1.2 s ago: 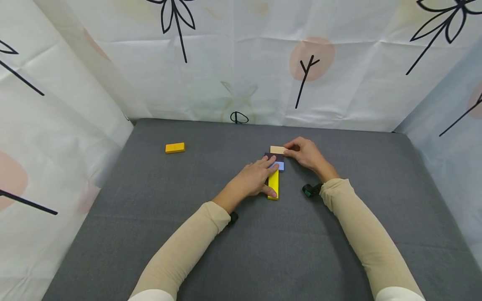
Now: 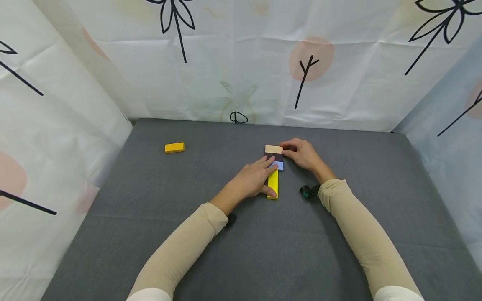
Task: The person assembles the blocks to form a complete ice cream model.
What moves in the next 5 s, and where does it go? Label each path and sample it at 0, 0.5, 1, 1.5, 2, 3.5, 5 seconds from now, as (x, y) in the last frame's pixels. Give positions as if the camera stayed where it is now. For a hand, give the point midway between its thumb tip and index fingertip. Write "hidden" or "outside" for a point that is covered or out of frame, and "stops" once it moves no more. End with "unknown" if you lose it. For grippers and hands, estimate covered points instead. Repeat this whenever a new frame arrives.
short orange-yellow block: (174, 147) (174, 147) (174, 147) (174, 147) (174, 147) (175, 147) (196, 145)
left hand: (278, 181) (280, 182) (266, 164) (242, 145) (215, 136) (168, 141) (191, 143)
right hand: (281, 148) (281, 150) (277, 156) (268, 172) (268, 178) (268, 179) unknown

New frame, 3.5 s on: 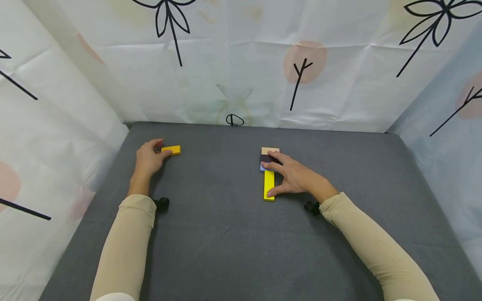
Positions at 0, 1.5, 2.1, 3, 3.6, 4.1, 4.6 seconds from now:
short orange-yellow block: (171, 150) (192, 147) (204, 145) (221, 143) (235, 142) (247, 143) (257, 142)
left hand: (164, 144) (187, 146) (200, 144) (216, 140) (230, 140) (242, 140) (251, 141)

